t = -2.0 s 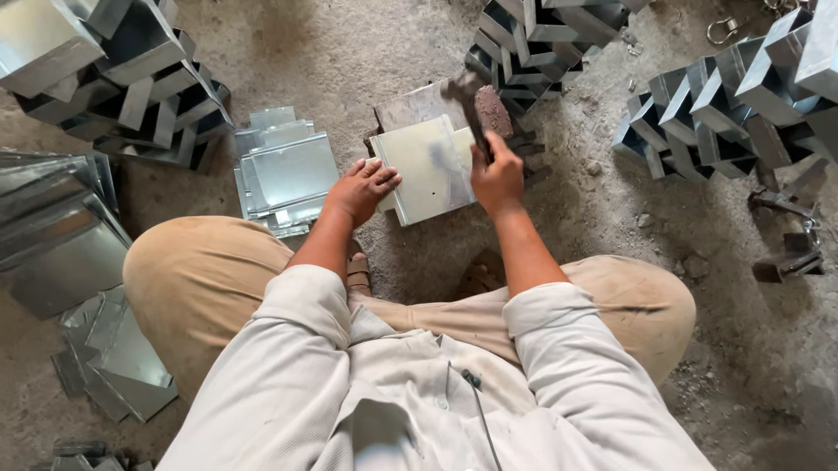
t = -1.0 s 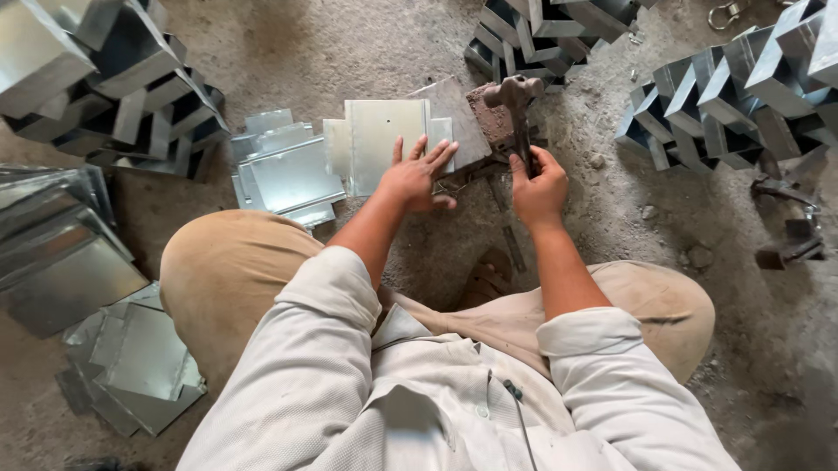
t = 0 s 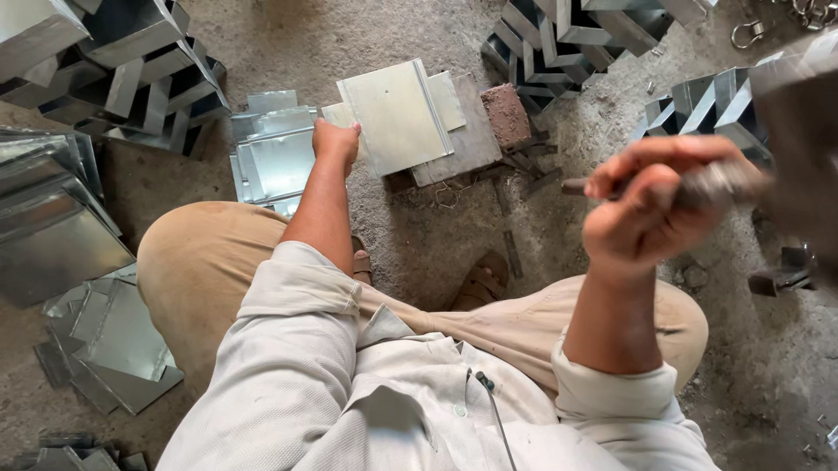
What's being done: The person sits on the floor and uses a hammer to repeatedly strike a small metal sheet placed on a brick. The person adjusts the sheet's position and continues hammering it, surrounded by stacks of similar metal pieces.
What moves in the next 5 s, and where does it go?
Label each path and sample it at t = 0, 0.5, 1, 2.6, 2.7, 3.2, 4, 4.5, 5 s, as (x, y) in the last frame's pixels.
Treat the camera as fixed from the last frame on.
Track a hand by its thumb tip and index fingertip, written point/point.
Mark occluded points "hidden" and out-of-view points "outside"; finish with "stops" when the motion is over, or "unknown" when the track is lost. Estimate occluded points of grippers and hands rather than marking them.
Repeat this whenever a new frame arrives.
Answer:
claw hammer: (746, 183) (506, 125) (478, 146) (474, 151) (497, 122) (473, 153) (628, 72) (506, 93) (476, 131)
right hand: (646, 185)/(668, 156) (501, 153)/(507, 166) (480, 160)/(492, 167) (485, 159)/(493, 166) (492, 139)/(504, 152) (472, 167)/(482, 167) (585, 113)/(567, 126) (499, 132)/(502, 148) (475, 152)/(484, 157)

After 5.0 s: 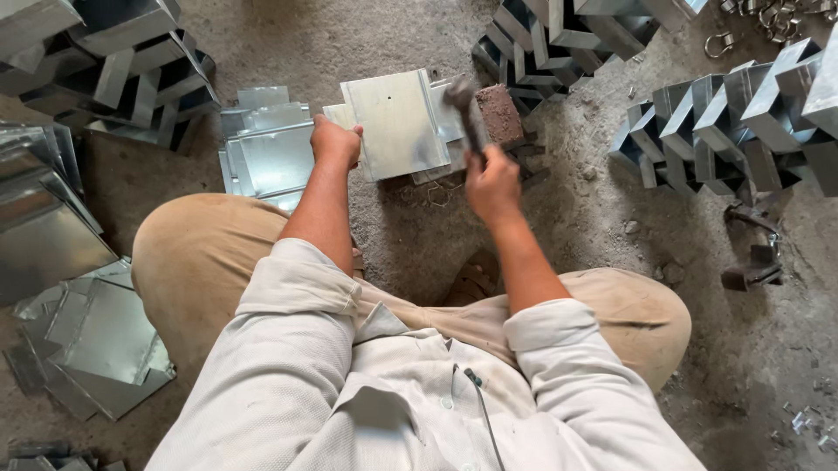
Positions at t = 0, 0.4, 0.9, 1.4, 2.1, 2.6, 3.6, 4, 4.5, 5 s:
claw hammer: (470, 127) (598, 180) (746, 136) (679, 56) (708, 121) (604, 60) (459, 131) (647, 160) (678, 73) (532, 62)
tabbed metal sheet with a small hole: (394, 124) (397, 123) (397, 124) (403, 128) (401, 130) (404, 133) (402, 128) (405, 134) (402, 137) (404, 143)
left hand: (359, 125)/(325, 113) (363, 130)/(331, 120) (363, 128)/(329, 119) (369, 133)/(334, 122) (366, 135)/(332, 125) (368, 135)/(330, 124) (378, 143)/(326, 128) (380, 144)/(337, 134) stops
right hand: (468, 147)/(478, 153) (533, 160)/(527, 146) (702, 129)/(682, 100) (633, 94)/(623, 75) (601, 123)/(590, 116) (570, 105)/(558, 102) (469, 145)/(477, 150) (561, 136)/(558, 128) (588, 103)/(578, 109) (521, 110)/(526, 112)

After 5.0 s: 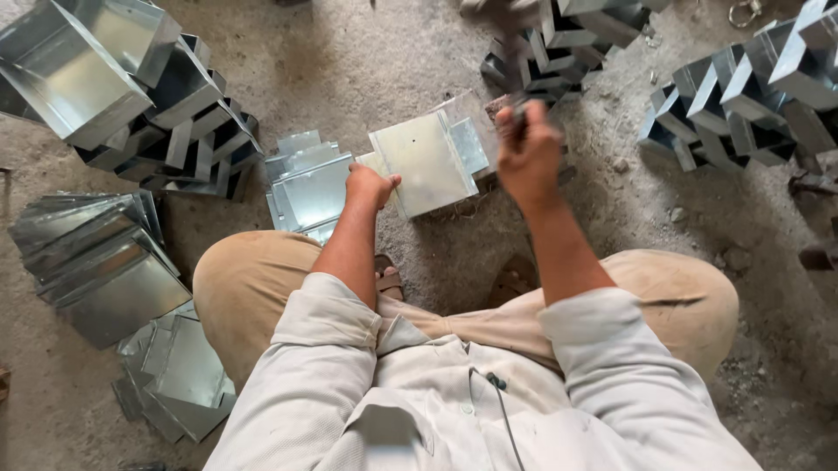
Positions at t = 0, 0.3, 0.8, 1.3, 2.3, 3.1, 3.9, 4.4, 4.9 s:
claw hammer: (512, 65) (571, 131) (674, 54) (546, 39) (537, 84) (472, 103) (548, 47) (519, 74) (495, 103)
left hand: (397, 173)/(357, 170) (397, 171)/(354, 168) (397, 173)/(351, 165) (395, 173)/(343, 159) (394, 176)/(342, 159) (395, 176)/(339, 158) (394, 171)/(346, 161) (392, 166)/(346, 160) (390, 163)/(342, 155)
right hand: (511, 111)/(517, 112) (514, 125)/(515, 120) (562, 84)/(558, 83) (533, 81)/(534, 85) (513, 91)/(501, 96) (478, 138)/(488, 133) (521, 95)/(528, 89) (515, 113)/(519, 109) (503, 154)/(510, 144)

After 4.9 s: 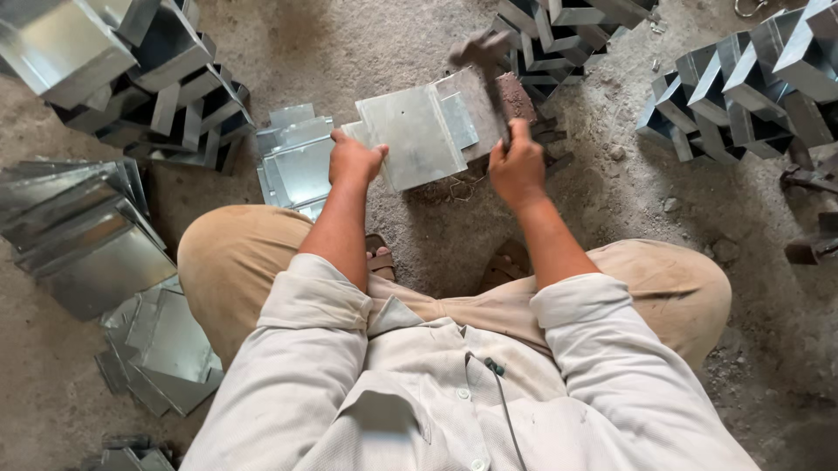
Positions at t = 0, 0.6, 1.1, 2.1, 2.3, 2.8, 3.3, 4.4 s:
claw hammer: (495, 89) (681, 70) (625, 84) (538, 150) (477, 140) (473, 144) (479, 148) (528, 136)
tabbed metal sheet with a small hole: (410, 136) (441, 116) (423, 138) (401, 125) (396, 128) (395, 134) (407, 127) (412, 137)
left hand: (385, 149)/(336, 138) (394, 134)/(406, 122) (395, 145)/(367, 154) (373, 136)/(350, 143) (369, 139)/(348, 144) (368, 144)/(350, 150) (379, 140)/(361, 152) (383, 151)/(367, 165)
right hand: (501, 143)/(508, 132) (634, 82)/(623, 91) (589, 110)/(589, 115) (518, 154)/(514, 162) (474, 152)/(487, 165) (468, 156)/(486, 168) (477, 157)/(487, 167) (507, 158)/(500, 146)

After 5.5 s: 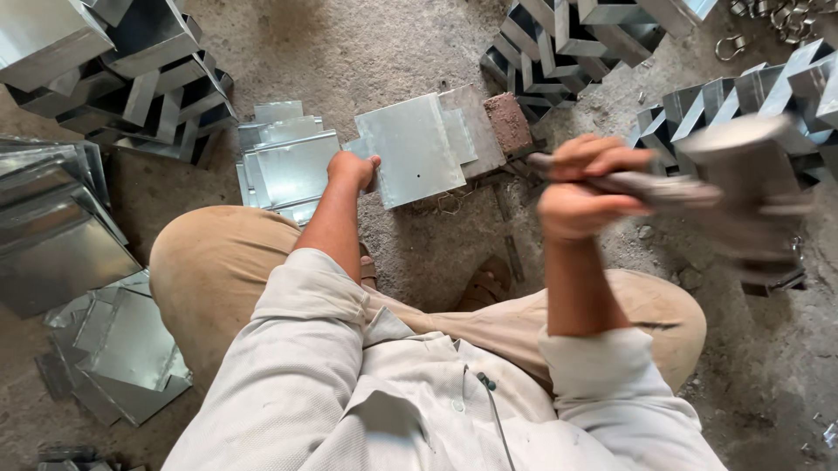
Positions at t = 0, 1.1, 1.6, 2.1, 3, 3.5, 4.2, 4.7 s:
claw hammer: (674, 192) (659, 147) (621, 110) (544, 98) (472, 141) (498, 132) (486, 94) (513, 68)
left hand: (379, 158)/(353, 167) (385, 161)/(339, 157) (389, 164)/(346, 165) (389, 167)/(358, 183) (396, 166)/(345, 164) (394, 165)/(345, 165) (395, 169)/(345, 167) (379, 155)/(326, 152)
right hand: (624, 213)/(596, 170) (609, 166)/(581, 151) (584, 152)/(557, 147) (530, 134)/(525, 152) (481, 167)/(496, 169) (495, 155)/(504, 163) (483, 139)/(494, 142) (506, 121)/(512, 126)

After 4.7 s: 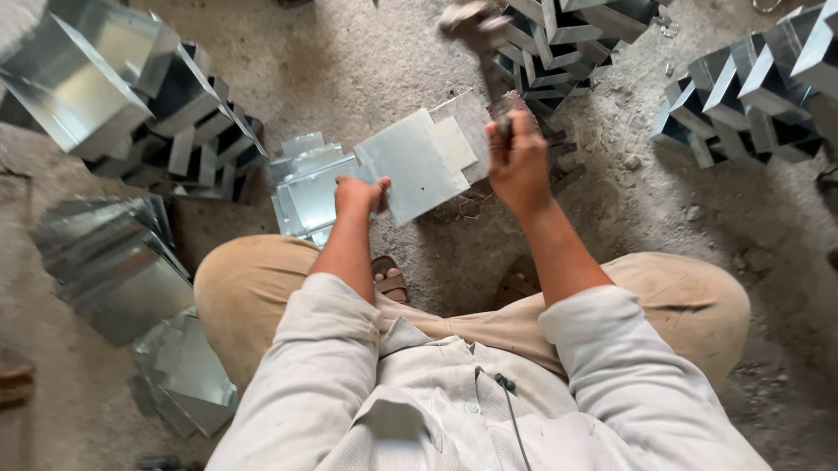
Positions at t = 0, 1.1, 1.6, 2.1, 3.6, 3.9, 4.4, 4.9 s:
claw hammer: (491, 76) (497, 156) (482, 178) (513, 180) (484, 137) (508, 136) (494, 141) (474, 143)
tabbed metal sheet with a small hole: (411, 165) (408, 152) (402, 149) (406, 145) (441, 183) (427, 173) (14, 292) (206, 390)
left hand: (390, 180)/(343, 186) (379, 167)/(333, 173) (375, 165)/(330, 172) (373, 152)/(351, 154) (404, 220)/(432, 201) (384, 208)/(402, 194) (23, 404)/outside (283, 337)/(277, 334)
right hand: (493, 128)/(502, 132) (504, 200)/(511, 187) (504, 211)/(508, 193) (532, 214)/(539, 198) (513, 176)/(516, 159) (514, 174)/(518, 154) (500, 173)/(513, 148) (511, 170)/(522, 144)

